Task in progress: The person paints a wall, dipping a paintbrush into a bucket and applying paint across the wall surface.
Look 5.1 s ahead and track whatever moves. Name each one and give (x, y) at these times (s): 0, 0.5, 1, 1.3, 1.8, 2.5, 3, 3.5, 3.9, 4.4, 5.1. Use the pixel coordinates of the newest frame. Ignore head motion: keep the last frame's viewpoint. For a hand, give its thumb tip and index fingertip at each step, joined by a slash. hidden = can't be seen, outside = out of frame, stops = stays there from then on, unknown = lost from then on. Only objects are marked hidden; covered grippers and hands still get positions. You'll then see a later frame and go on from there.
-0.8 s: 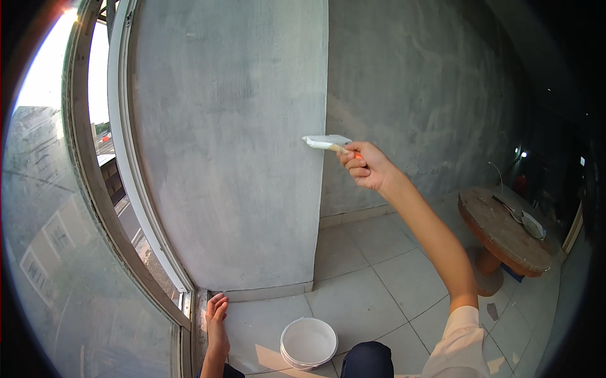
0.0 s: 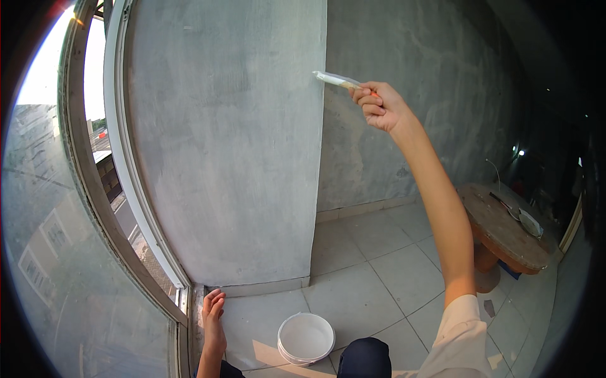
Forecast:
wide paintbrush with orange-tipped handle: (345, 83) (320, 289) (314, 250) (320, 279) (315, 266) (308, 201) (315, 71) (331, 276) (324, 332) (303, 337) (310, 332)
left hand: (221, 300)/(221, 291) (221, 301)/(221, 293) (224, 302)/(223, 293) (223, 302)/(222, 294) (227, 302)/(225, 293) (230, 299)/(228, 292) (239, 300)/(238, 291) (267, 315)/(261, 325) (273, 324)/(277, 345) (282, 322)/(281, 336) (298, 312)/(311, 329)
right hand: (361, 93)/(355, 92) (325, 290)/(326, 293) (319, 254)/(318, 256) (327, 282)/(326, 286) (322, 271)/(323, 275) (320, 193)/(323, 192) (336, 66)/(335, 62) (361, 277)/(358, 289) (340, 327)/(345, 333) (313, 335)/(318, 334) (318, 329)/(322, 333)

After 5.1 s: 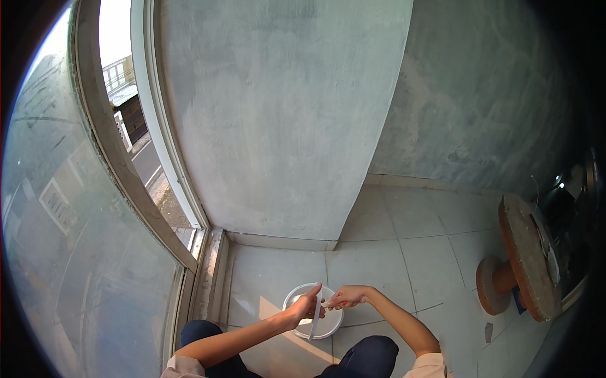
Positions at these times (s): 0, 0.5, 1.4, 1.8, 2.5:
wide paintbrush with orange-tipped handle: (322, 305) (336, 304) (303, 54) (299, 68) outside
white plastic paint bucket: (312, 311) (301, 291) (69, 33) (76, 96) (104, 132)
left hand: (317, 284)/(324, 303) (284, 245)/(313, 298) (94, 20)/(94, 72) (80, 73)/(55, 144) (104, 96)/(110, 170)
right hand: (331, 304)/(334, 309) (367, 314)/(361, 326) (308, 68)/(303, 78) (299, 78)/(296, 79) outside

